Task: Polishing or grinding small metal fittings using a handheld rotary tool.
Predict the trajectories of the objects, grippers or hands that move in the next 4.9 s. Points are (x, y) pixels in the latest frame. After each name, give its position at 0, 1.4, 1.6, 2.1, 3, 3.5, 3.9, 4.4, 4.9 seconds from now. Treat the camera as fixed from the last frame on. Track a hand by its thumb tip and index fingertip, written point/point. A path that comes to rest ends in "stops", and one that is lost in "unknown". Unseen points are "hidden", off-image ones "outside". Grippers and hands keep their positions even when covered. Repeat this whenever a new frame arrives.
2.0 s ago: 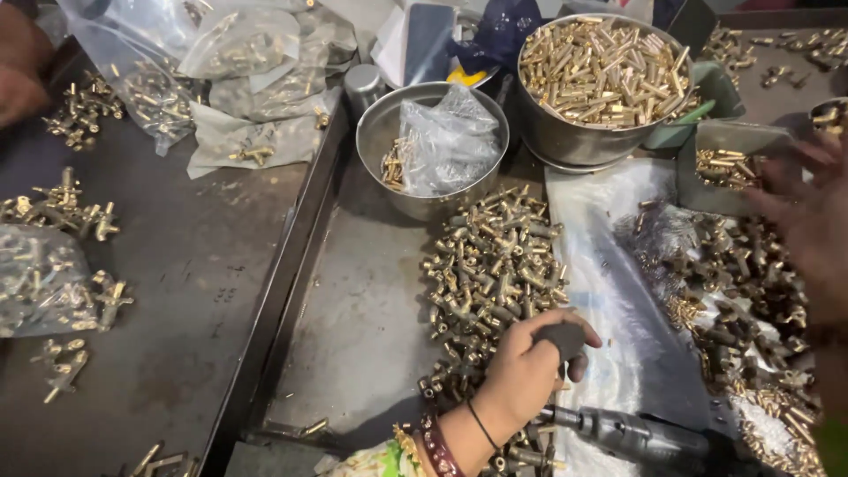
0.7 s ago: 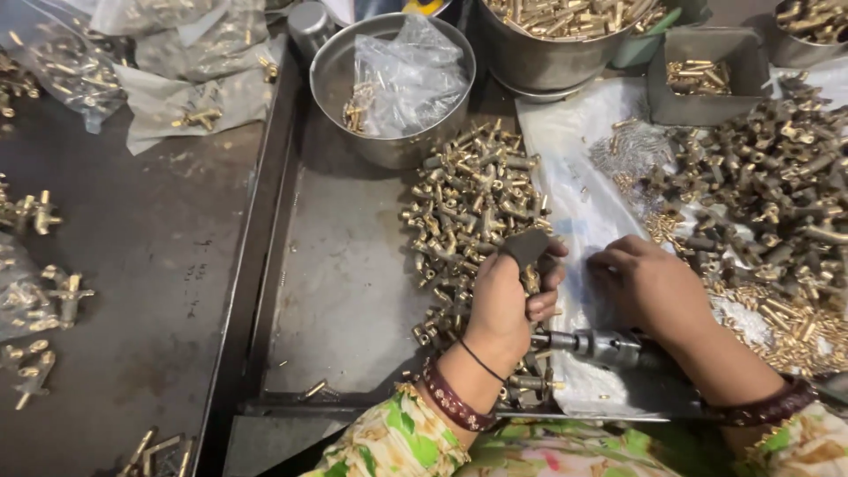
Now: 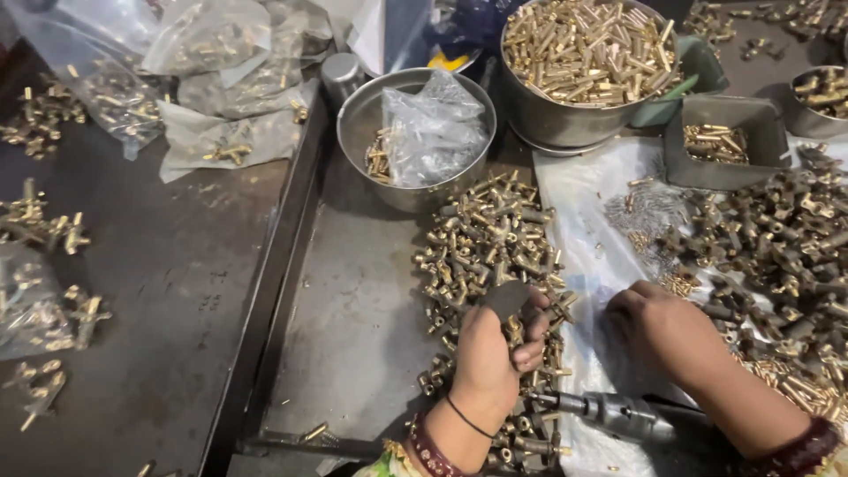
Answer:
gray handheld pneumatic rotary tool: (656, 424) (656, 424) (656, 424) (656, 424) (652, 411) (626, 260) (659, 278) (639, 316) (652, 327)
brass valve fitting: (517, 331) (500, 305) (503, 305) (521, 315) (579, 359) (543, 316) (530, 296) (479, 280) (477, 283)
left hand: (515, 288)/(540, 303) (519, 269)/(546, 282) (521, 269)/(551, 274) (527, 276)/(549, 277) (605, 385)/(611, 354) (603, 354)/(576, 328) (599, 335)/(576, 287) (489, 246)/(518, 262) (486, 247)/(519, 270)
right hand: (615, 322)/(610, 309) (589, 249)/(599, 242) (601, 268)/(599, 258) (551, 327)/(553, 313) (653, 445)/(632, 380) (668, 333)/(689, 264) (619, 306)/(611, 251) (594, 337)/(622, 253) (613, 341)/(626, 289)

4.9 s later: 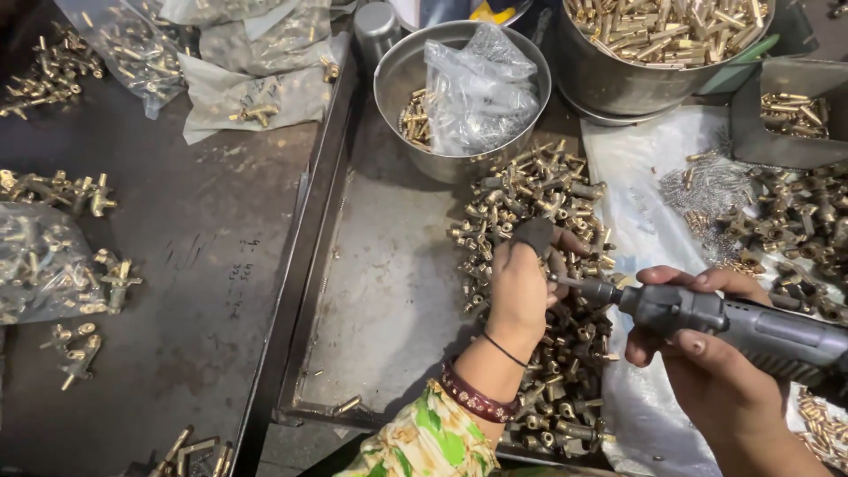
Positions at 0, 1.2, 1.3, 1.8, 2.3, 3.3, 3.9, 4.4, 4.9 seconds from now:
gray handheld pneumatic rotary tool: (742, 329) (758, 304) (757, 302) (754, 304) (779, 317) (764, 348) (745, 322) (758, 323) (768, 324)
brass valve fitting: (554, 268) (609, 281) (585, 264) (157, 238) stops
brass valve fitting: hidden hidden hidden hidden (503, 208) (539, 264) (526, 266) (530, 256) (124, 241)
left hand: (541, 224)/(576, 251) (560, 251)/(588, 246) (545, 234)/(570, 236) (524, 253)/(523, 224) (511, 230)/(513, 208) (533, 227)/(561, 249) (509, 229)/(543, 242) (488, 216)/(526, 212) (506, 211)/(523, 168)
right hand: (687, 339)/(706, 282) (712, 296)/(694, 265) (709, 295)/(697, 265) (708, 295)/(698, 265) (709, 304)/(703, 275) (669, 359)/(693, 297) (679, 329)/(684, 279) (683, 328)/(689, 278) (701, 326)/(707, 281)

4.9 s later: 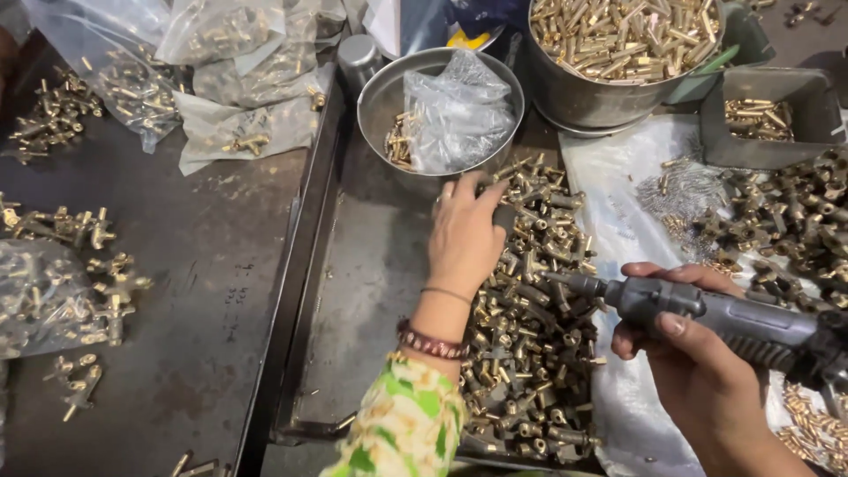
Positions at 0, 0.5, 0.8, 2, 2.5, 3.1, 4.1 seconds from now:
gray handheld pneumatic rotary tool: (722, 321) (684, 239) (671, 262) (666, 257) (684, 245) (680, 249) (665, 273)
brass valve fitting: hidden (482, 225) (493, 253) (493, 250) (322, 198) (113, 248) (113, 248)
brass valve fitting: hidden hidden hidden hidden hidden (466, 249) (475, 269)
left hand: (488, 226)/(501, 184) (463, 196)/(480, 195) (485, 216)/(516, 239) (484, 214)/(517, 234) (322, 199)/(362, 172) (452, 268)/(466, 246) (471, 230)/(502, 259)
right hand: (675, 326)/(678, 282) (630, 245)/(630, 212) (625, 277)/(617, 229) (626, 274)/(607, 235) (650, 256)/(635, 232) (645, 261)/(633, 231) (619, 298)/(607, 248)

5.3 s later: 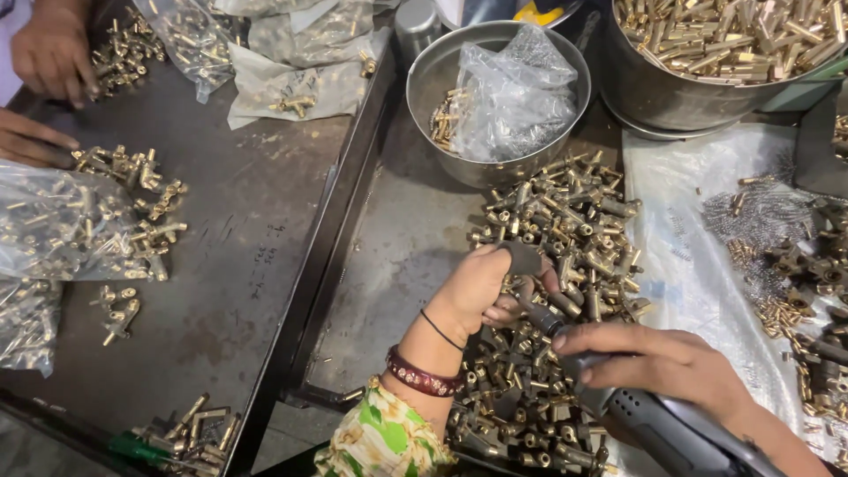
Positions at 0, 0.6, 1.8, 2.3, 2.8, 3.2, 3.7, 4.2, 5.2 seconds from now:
gray handheld pneumatic rotary tool: (656, 417) (728, 352) (723, 323) (730, 322) (767, 333) (788, 343) (763, 343) (761, 345) (674, 413)
brass valve fitting: (518, 286) (514, 275) (520, 278) (529, 271) (540, 272) (551, 273) (567, 274) (530, 279) (518, 295)
left hand: (529, 257)/(547, 286) (526, 235)/(553, 273) (522, 241)/(556, 260) (523, 246)/(552, 256) (729, 370)/(770, 285) (745, 372)/(771, 310) (572, 245)/(603, 244) (522, 233)/(568, 268) (538, 260)/(559, 292)
right hand: (611, 412)/(588, 380) (652, 371)/(664, 306) (669, 345)/(660, 281) (666, 338)/(666, 279) (649, 297)/(602, 285) (650, 303)/(605, 277) (666, 349)/(683, 283) (688, 357)/(688, 294) (616, 415)/(628, 380)

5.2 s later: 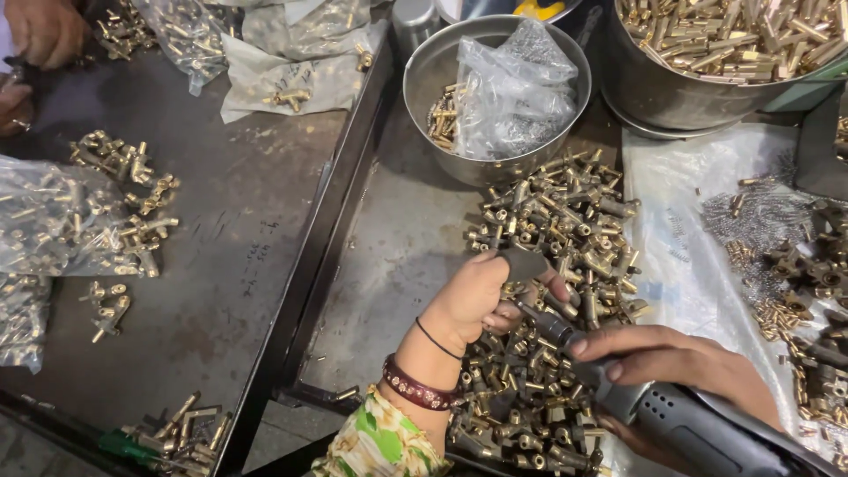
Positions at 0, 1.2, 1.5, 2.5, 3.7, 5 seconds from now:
gray handheld pneumatic rotary tool: (669, 415) (672, 415) (673, 412) (720, 424) outside outside
brass valve fitting: (514, 293) (516, 293) (525, 299) (507, 271) (596, 326) (667, 307)
left hand: (535, 258)/(555, 291) (541, 264)/(568, 295) (549, 267)/(571, 296) (511, 237)/(547, 251) (561, 308)/(600, 297) (571, 295)/(602, 291)
right hand: (610, 415)/(623, 381) (614, 418)/(625, 382) (601, 417)/(616, 377) (659, 441)/(637, 384) (801, 383)/(796, 360) (578, 356)/(581, 337)

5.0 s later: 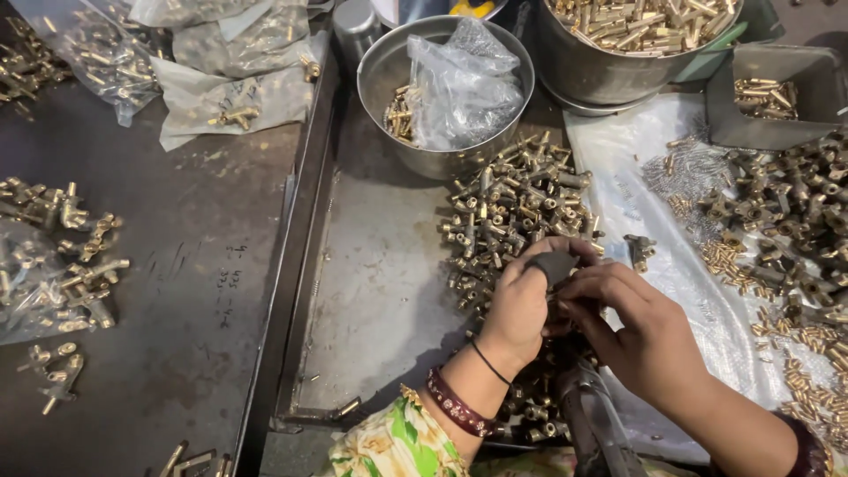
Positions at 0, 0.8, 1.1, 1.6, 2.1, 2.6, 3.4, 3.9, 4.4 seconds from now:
gray handheld pneumatic rotary tool: (596, 427) (681, 415) (782, 345) (762, 339) (744, 368) (759, 373) (653, 431) (640, 435) (640, 435)
brass valve fitting: (559, 294) (542, 284) (551, 300) (554, 290) (569, 308) (554, 299) (554, 294) (600, 315) (654, 301)
left hand: (552, 261)/(580, 250) (544, 243)/(576, 265) (550, 252)/(582, 274) (550, 242)/(592, 278) (561, 272)/(596, 277) (550, 255)/(581, 270) (557, 261)/(588, 270) (616, 282)/(653, 295) (669, 265)/(708, 288)
right hand: (573, 313)/(574, 294) (611, 404)/(610, 358) (703, 357)/(745, 291) (711, 352)/(718, 297) (680, 388)/(685, 320) (689, 386)/(708, 316) (682, 422)/(630, 365) (720, 289)/(718, 259) (767, 338)/(765, 321)

